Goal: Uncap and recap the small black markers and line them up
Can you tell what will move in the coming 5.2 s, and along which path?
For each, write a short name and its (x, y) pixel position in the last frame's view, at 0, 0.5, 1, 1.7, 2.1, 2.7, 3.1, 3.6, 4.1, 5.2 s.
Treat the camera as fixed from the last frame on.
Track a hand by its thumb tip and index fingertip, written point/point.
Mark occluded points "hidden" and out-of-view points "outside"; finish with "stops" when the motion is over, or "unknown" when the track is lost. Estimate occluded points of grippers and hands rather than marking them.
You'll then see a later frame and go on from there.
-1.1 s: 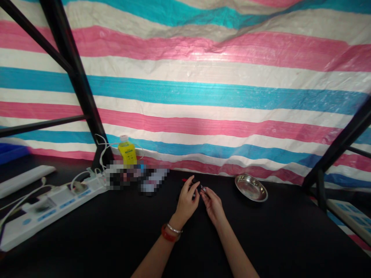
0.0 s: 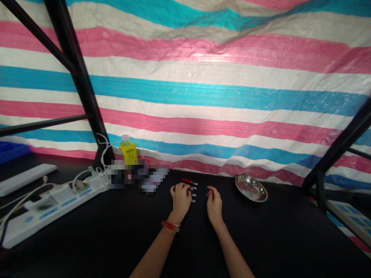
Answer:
left hand: (187, 191)/(191, 188) (188, 191)/(192, 188) (187, 191)/(191, 187) (183, 188)/(181, 182) (185, 188)/(183, 182) (188, 184)/(188, 179) (195, 189)/(198, 185) (196, 191)/(200, 183) (193, 188)/(198, 184) (183, 191)/(187, 185)
right hand: (210, 190)/(207, 188) (208, 192)/(205, 190) (205, 193)/(204, 190) (193, 200)/(197, 186) (190, 201)/(196, 185) (197, 194)/(198, 184) (205, 189)/(203, 187) (206, 189)/(204, 187) (205, 189)/(203, 188) (207, 189)/(206, 185)

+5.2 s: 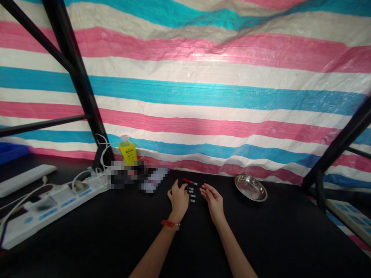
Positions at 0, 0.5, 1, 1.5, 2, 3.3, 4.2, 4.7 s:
left hand: (182, 190)/(187, 185) (203, 194)/(207, 190) (204, 196)/(207, 192) (205, 198)/(207, 197) (201, 195)/(204, 193) (197, 192)/(193, 187) (187, 183)/(182, 173) (194, 187)/(191, 176)
right hand: (206, 189)/(205, 185) (208, 188)/(205, 185) (210, 190)/(206, 187) (214, 191)/(212, 186) (210, 193)/(209, 189) (207, 194)/(204, 188) (198, 184)/(196, 184) (200, 190)/(198, 192)

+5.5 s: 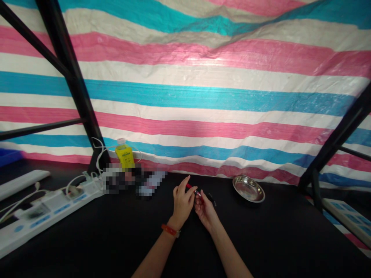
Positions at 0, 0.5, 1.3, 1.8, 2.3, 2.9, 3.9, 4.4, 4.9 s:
red marker cap: (198, 194) (198, 193) hidden hidden hidden hidden (205, 201) stops
left hand: (191, 192)/(197, 188) (192, 192)/(198, 186) (185, 189)/(190, 181) (184, 192)/(192, 184) (202, 199)/(209, 191) (203, 201)/(210, 194) (194, 194)/(197, 188) (189, 192)/(189, 186) (190, 193)/(186, 184)
right hand: (200, 189)/(197, 197) (201, 190)/(200, 201) (208, 192)/(207, 203) (207, 191)/(206, 202) (204, 193)/(196, 199) (205, 195)/(201, 200) (211, 193)/(210, 198) (201, 197)/(210, 189) (202, 197)/(206, 188)

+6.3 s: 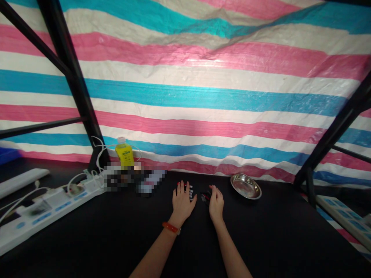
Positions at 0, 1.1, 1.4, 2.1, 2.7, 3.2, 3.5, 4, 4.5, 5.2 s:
black marker: (191, 194) hidden hidden (182, 192) stops
black marker: (191, 198) hidden hidden (182, 196) stops
left hand: (194, 195)/(188, 183) (191, 189)/(189, 181) (190, 188)/(189, 180) (174, 180)/(175, 176) (171, 173)/(177, 171) (173, 172)/(180, 173) (174, 172)/(179, 173) (173, 173)/(180, 172) (179, 182)/(181, 182) (199, 201)/(203, 199)
right hand: (215, 188)/(209, 186) (214, 188)/(209, 188) (214, 188)/(209, 188) (219, 188)/(219, 185) (221, 188)/(219, 185) (221, 188)/(219, 186) (221, 188)/(219, 186) (221, 188)/(219, 186) (221, 188)/(216, 192) (209, 205)/(212, 203)

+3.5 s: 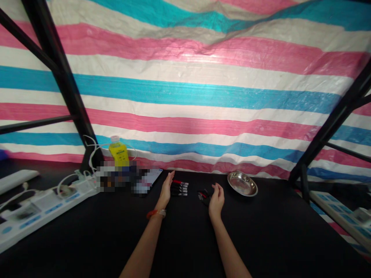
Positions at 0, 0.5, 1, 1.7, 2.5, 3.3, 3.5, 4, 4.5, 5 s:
left hand: (171, 171)/(176, 171) (170, 172)/(176, 171) (175, 181)/(178, 181) (196, 199)/(200, 197) (199, 201)/(201, 201) (200, 193)/(205, 191) (202, 194)/(209, 190) (199, 193)/(204, 190) (203, 197)/(207, 196) (205, 203)/(209, 201)
right hand: (218, 186)/(216, 184) (218, 186)/(216, 184) (218, 187)/(213, 190) (206, 203)/(209, 201) (209, 195)/(210, 196) (212, 191)/(210, 189) (208, 192)/(206, 190) (207, 190)/(205, 191) (209, 192)/(208, 194) (212, 196)/(211, 197)

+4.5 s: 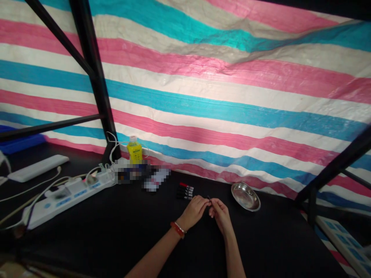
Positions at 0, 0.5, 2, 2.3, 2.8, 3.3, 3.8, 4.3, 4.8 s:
black marker: (184, 198) (184, 198) (184, 198) (188, 198) (190, 200) (197, 199) (197, 203) (199, 206) (201, 205)
left hand: (206, 203)/(210, 203) (207, 208)/(211, 208) (193, 202)/(191, 197) (193, 202)/(192, 197) (194, 199)/(194, 198) (201, 198)/(201, 196) (204, 202)/(205, 198) (204, 204)/(206, 203) (205, 204)/(207, 202)
right hand: (213, 200)/(211, 201) (215, 205)/(214, 205) (217, 202)/(216, 208) (218, 202)/(218, 208) (216, 200)/(216, 205) (214, 200)/(214, 201) (211, 200)/(213, 202) (209, 200)/(209, 201) (208, 201)/(207, 199)

